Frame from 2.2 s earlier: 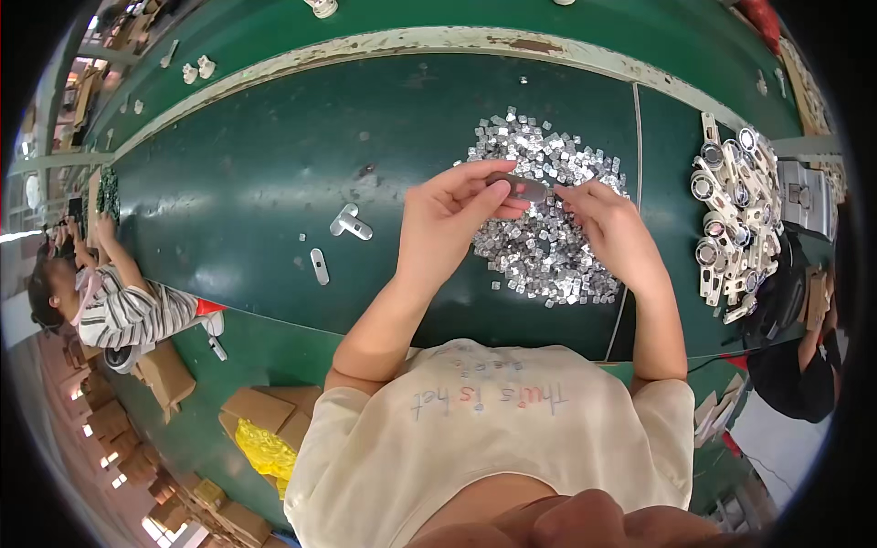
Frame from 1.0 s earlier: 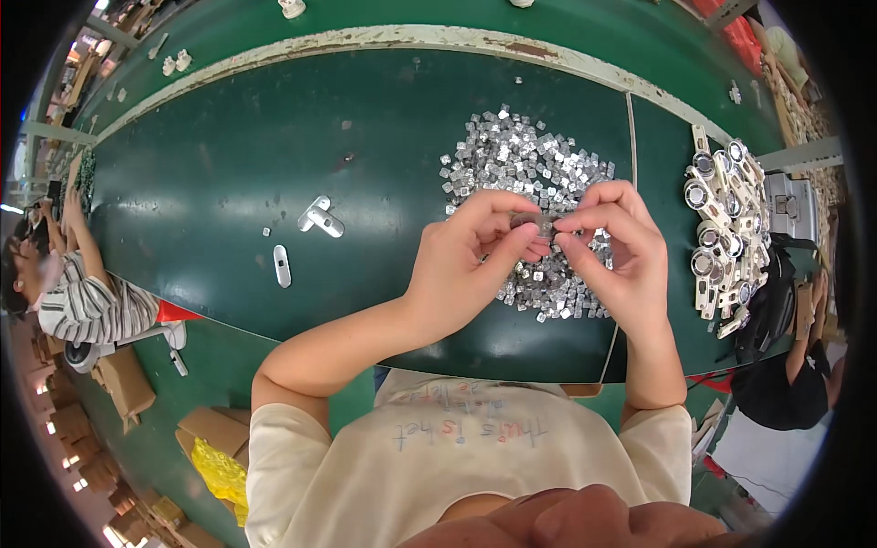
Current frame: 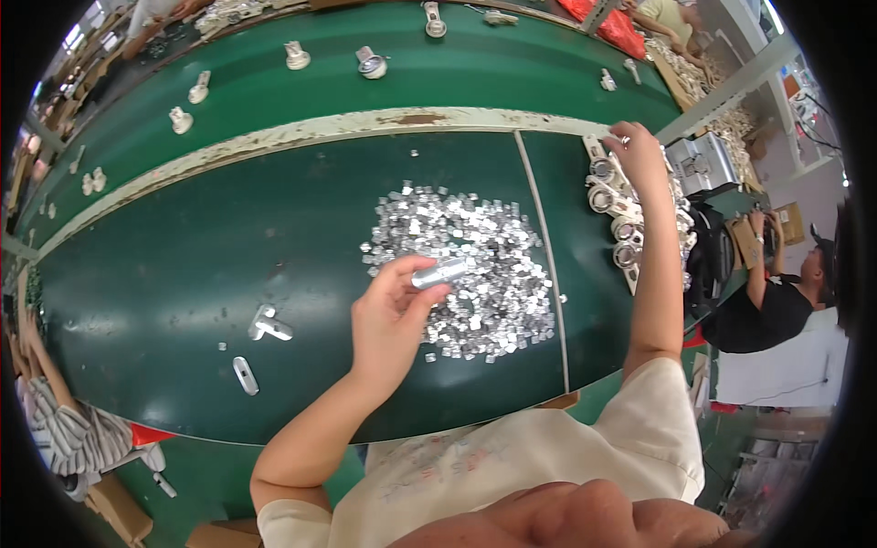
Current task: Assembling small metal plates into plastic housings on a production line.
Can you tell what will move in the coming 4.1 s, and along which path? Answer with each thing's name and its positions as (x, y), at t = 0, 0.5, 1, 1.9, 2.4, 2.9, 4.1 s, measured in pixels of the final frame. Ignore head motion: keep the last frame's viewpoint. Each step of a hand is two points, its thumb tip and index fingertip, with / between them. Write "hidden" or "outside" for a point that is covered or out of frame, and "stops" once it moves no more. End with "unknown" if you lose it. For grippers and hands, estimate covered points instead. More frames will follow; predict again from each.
oval silver plate: (440, 273) (442, 271) (439, 272) (477, 292) (471, 298) hidden hidden
oval silver plate: (274, 327) (274, 327) (274, 327) (274, 327) (274, 327) hidden (443, 265)
white plastic housing: hidden (587, 143) (627, 145) (475, 295) (478, 293) (382, 106) (406, 117)
left hand: (440, 288)/(430, 261) (441, 289)/(434, 259) (437, 286)/(434, 259) (467, 317)/(464, 276) (450, 290)/(445, 280) (298, 231)/(231, 191) (435, 277)/(440, 253)
right hand: (607, 141)/(613, 133) (577, 152)/(596, 146) (619, 153)/(630, 157) (496, 308)/(493, 273) (478, 307)/(490, 278) (368, 122)/(386, 110) (502, 249)/(484, 222)

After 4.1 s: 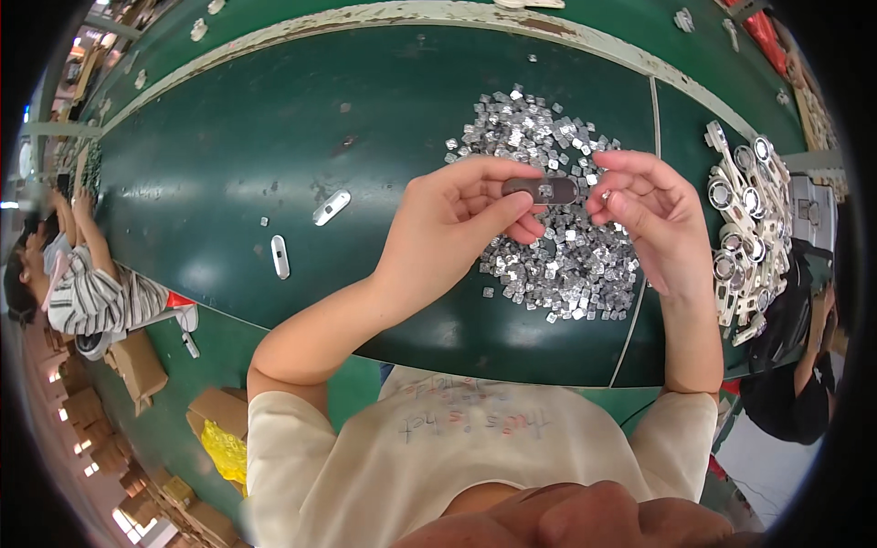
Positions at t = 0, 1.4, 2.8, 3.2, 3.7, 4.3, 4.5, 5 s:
oval silver plate: (540, 190) (534, 206) (551, 219) (540, 220) hidden hidden hidden hidden
oval silver plate: (332, 207) (332, 207) (332, 207) (332, 207) (332, 207) (384, 173) (452, 146) (514, 184)
white plastic housing: hidden hidden (570, 222) (565, 227) (555, 210) outside stops
small square metal piece: (606, 197) (559, 210) hidden hidden hidden hidden hidden hidden
left hand: (524, 202)/(538, 175) (533, 221)/(547, 192) (525, 238)/(545, 189) (529, 222)/(537, 190) (499, 188)/(494, 174) (381, 174)/(366, 169) (454, 154)/(456, 138) (499, 176)/(503, 148)
right hand: (612, 198)/(600, 157) (576, 242)/(579, 219) (574, 246)/(590, 197) (564, 242)/(579, 197) (543, 205)/(561, 181) (569, 132)/(573, 95) (576, 201)/(578, 186) (581, 212)/(563, 179)

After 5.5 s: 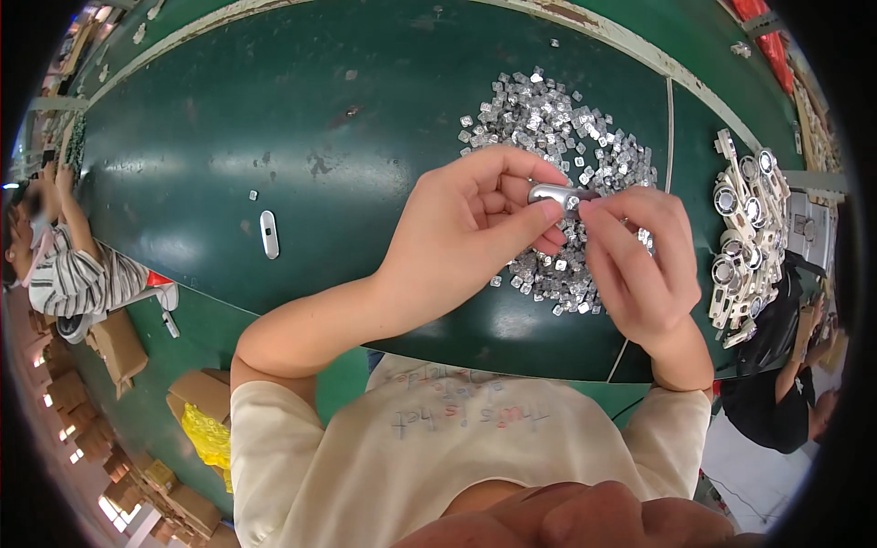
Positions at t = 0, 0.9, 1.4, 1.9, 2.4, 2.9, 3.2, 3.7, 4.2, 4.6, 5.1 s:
oval silver plate: (563, 199) (526, 147) (509, 129) (514, 140) (547, 158) (570, 198) (572, 197) hidden hidden hidden hidden
oval silver plate: (269, 234) (269, 234) (269, 234) (269, 234) (269, 234) (269, 234) (269, 234) (269, 234) (269, 234) (275, 223) (377, 199)
white plastic housing: hidden outside outside (633, 2) (649, 135) (572, 189) (571, 187) (564, 188) (507, 116) outside outside
small square metal piece: (573, 203) (531, 149) (514, 133) (522, 143) (554, 160) hidden hidden hidden hidden hidden hidden
left hand: (552, 210)/(556, 177) (514, 165)/(517, 134) (510, 152)/(508, 119) (503, 163)/(505, 122) (535, 189)/(540, 140) (543, 227)/(554, 168) (549, 224)/(560, 168) (531, 190)/(530, 162) (501, 144)/(463, 89) (284, 226)/(259, 222) (527, 131)/(529, 121)
right hand: (599, 236)/(601, 205) outside outside (630, 13)/(634, 9) (656, 175)/(650, 124) (596, 228)/(597, 176) (596, 228)/(596, 178) (560, 233)/(588, 186) (548, 120)/(565, 84) outside (604, 184)/(606, 174)

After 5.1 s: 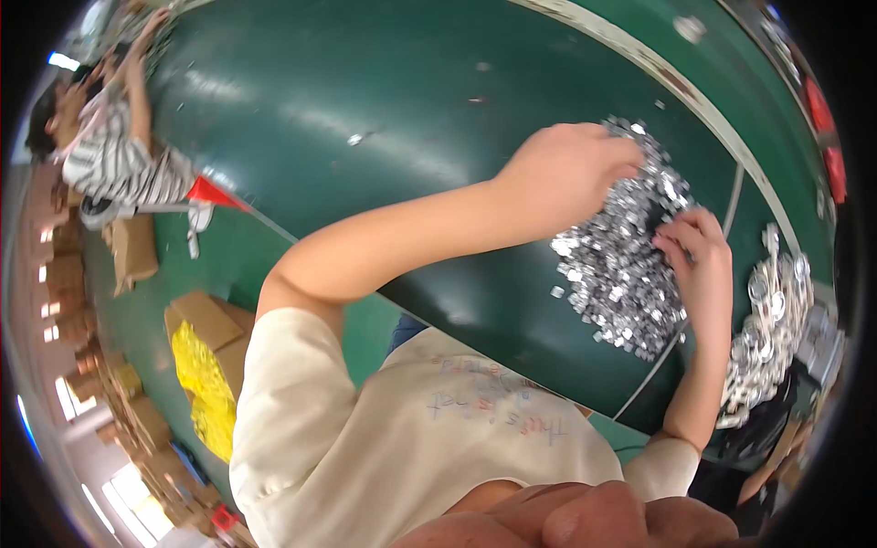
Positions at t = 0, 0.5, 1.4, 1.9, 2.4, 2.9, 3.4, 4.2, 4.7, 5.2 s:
oval silver plate: (480, 184) (630, 212) (640, 241) (616, 224) (625, 208) (623, 216) (625, 210) (628, 230) hidden hidden
white plastic housing: hidden hidden hidden (777, 244) (809, 215) (765, 241) (692, 220) (669, 222) (655, 237) (741, 78)
small square metal piece: hidden (667, 231) (644, 244) (618, 227) (627, 211) (626, 217) hidden hidden hidden hidden
left hand: (623, 171)/(626, 163) (618, 228)/(639, 195) (622, 255)/(638, 224) (606, 237)/(619, 211) (616, 222)/(625, 197) (609, 230)/(624, 201) (614, 233)/(634, 193) (618, 222)/(628, 195) (610, 206)/(612, 168) (352, 139)/(338, 122)
right hand: (665, 237)/(669, 229) (676, 244)/(672, 218) (650, 256)/(658, 232) (701, 225)/(722, 187) (798, 227)/(791, 198) (754, 243)/(768, 211) (677, 245)/(694, 211) (639, 252)/(664, 223) (634, 225)/(662, 207) (741, 78)/(760, 86)

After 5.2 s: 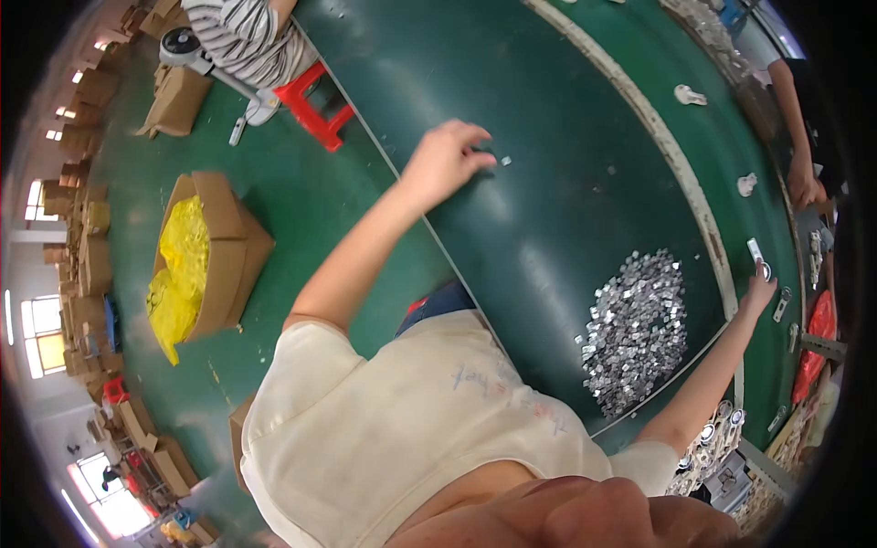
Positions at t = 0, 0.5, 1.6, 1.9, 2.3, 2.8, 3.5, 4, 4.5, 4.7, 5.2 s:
white plastic housing: (758, 260) (764, 246) (764, 246) (764, 246) (764, 246) (768, 216) (761, 166) stops
left hand: (491, 161)/(487, 142) (613, 303)/(622, 299) (658, 209)/(666, 190) (658, 211)/(665, 196) (648, 192)/(648, 182) (649, 180)/(646, 171) (652, 170)/(644, 168) (639, 168)/(635, 166) stops
right hand: (758, 260)/(770, 272) (677, 394)/(696, 390) (718, 131)/(733, 124) (739, 133)/(742, 139) (729, 172)/(733, 170) (751, 206)/(762, 215) (733, 251)/(738, 248) (732, 244)/(738, 245) stops

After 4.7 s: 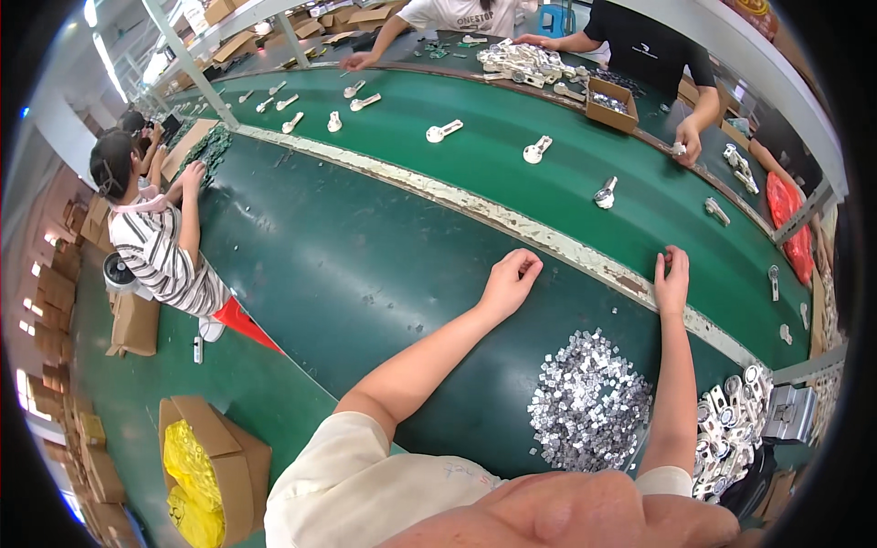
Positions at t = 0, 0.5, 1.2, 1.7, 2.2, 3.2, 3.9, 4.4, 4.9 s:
left hand: (540, 265)/(535, 264) (539, 260)/(535, 260) (535, 261)/(531, 261) (535, 262)/(531, 262) (533, 256)/(529, 257) (534, 261)/(531, 262) (544, 263)/(539, 263) (540, 229)/(549, 233) (572, 159)/(595, 174)
right hand: (662, 257)/(668, 251) (661, 254)/(667, 247) (669, 156)/(659, 127) (665, 175)/(665, 139) (651, 178)/(655, 145) (651, 203)/(657, 171) (652, 202)/(658, 168) (659, 153)/(646, 163) (675, 156)/(648, 163)

